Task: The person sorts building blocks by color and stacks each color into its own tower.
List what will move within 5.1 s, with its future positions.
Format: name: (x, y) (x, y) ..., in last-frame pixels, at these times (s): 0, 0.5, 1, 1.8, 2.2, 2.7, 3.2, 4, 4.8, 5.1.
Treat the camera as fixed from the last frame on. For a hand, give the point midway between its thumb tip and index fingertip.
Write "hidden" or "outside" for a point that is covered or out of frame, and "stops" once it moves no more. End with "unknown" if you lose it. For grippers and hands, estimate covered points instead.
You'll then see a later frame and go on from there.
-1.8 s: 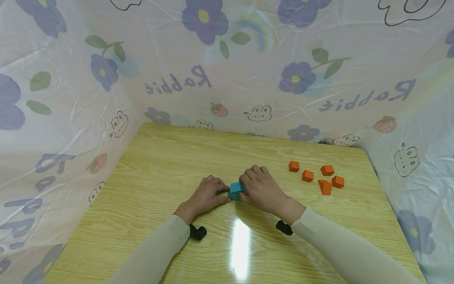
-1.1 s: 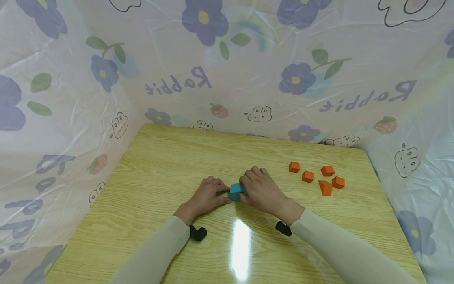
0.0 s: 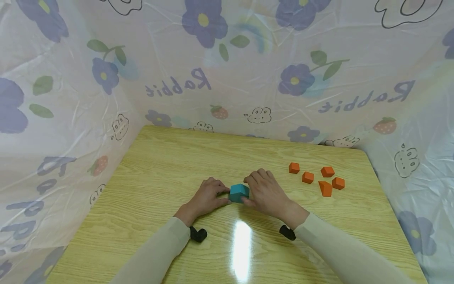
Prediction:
right hand: (245, 192) (251, 196) (249, 196) (250, 197) (248, 195) (247, 194) (249, 196) (247, 194) (250, 197) (251, 199)

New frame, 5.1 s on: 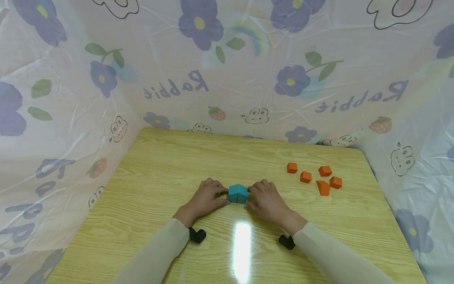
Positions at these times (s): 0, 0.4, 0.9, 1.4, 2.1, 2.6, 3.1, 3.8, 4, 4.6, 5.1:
blue block stack: (238, 193) (237, 193) (237, 189) (237, 182) (236, 175) stops
left hand: (231, 198) (231, 198) (231, 194) (231, 187) (230, 180) (230, 178) (229, 177) (226, 179) (224, 183) (235, 201) (253, 210)
right hand: (249, 199) (249, 201) (248, 196) (248, 188) (247, 181) (247, 179) (246, 177) (249, 177) (256, 176) (287, 174) (299, 170)

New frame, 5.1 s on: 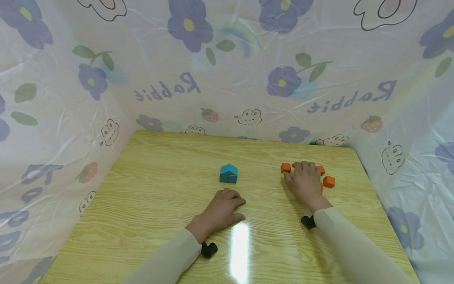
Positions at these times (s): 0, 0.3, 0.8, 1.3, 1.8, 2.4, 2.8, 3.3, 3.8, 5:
orange cube: (286, 168) (286, 168) (285, 167) (284, 167) (280, 172) (277, 177) (277, 177) (278, 177) (278, 176) (271, 186)
right hand: (292, 171) (291, 173) (289, 174) (290, 173) (286, 173) (283, 178) (283, 177) (283, 177) (284, 176) (277, 188)

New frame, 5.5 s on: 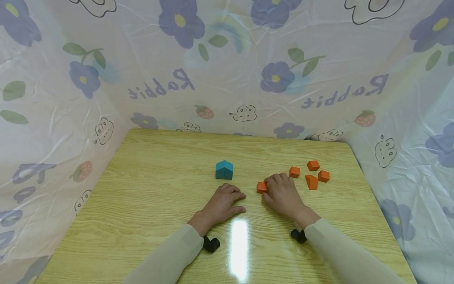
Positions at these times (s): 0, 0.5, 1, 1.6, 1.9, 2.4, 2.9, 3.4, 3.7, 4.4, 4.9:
orange cube: (262, 187) (262, 187) (262, 187) (261, 189) (257, 194) (241, 196) stops
orange cube: (294, 172) (294, 172) (294, 172) (294, 172) (294, 172) (294, 172) (294, 172) (294, 172) (293, 171) (288, 174) (277, 182)
left hand: (248, 204) (256, 196) (262, 187) (261, 191) (256, 195) (241, 199) stops
right hand: (267, 188) (282, 186) (287, 190) (286, 189) (286, 187) (290, 182) (301, 177) (299, 173) (300, 171) (296, 177) (283, 184)

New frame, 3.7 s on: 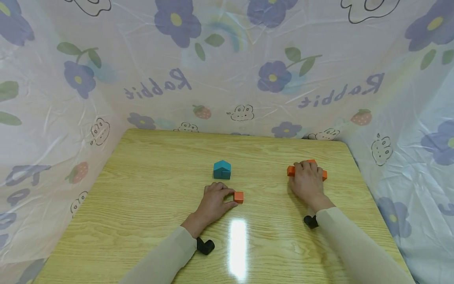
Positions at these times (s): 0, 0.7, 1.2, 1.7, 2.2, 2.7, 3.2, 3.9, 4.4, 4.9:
orange cube: (291, 170) (286, 174) (275, 182) (264, 189) (254, 194) (250, 195) stops
right hand: (298, 170) (293, 176) (281, 183) (270, 191) (259, 196) (254, 198) stops

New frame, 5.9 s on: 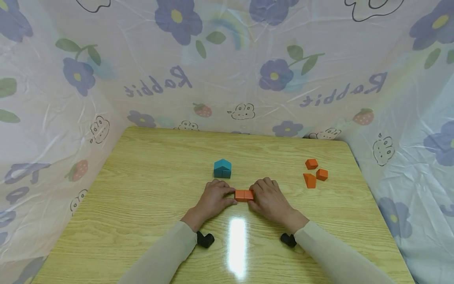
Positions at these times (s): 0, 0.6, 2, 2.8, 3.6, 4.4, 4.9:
orange cube: (311, 164) (311, 164) (306, 164) (278, 170) (257, 179) (241, 191) (240, 191)
right hand: (252, 197) (274, 177) (312, 166) (283, 172) (262, 182) (245, 193) (244, 193)

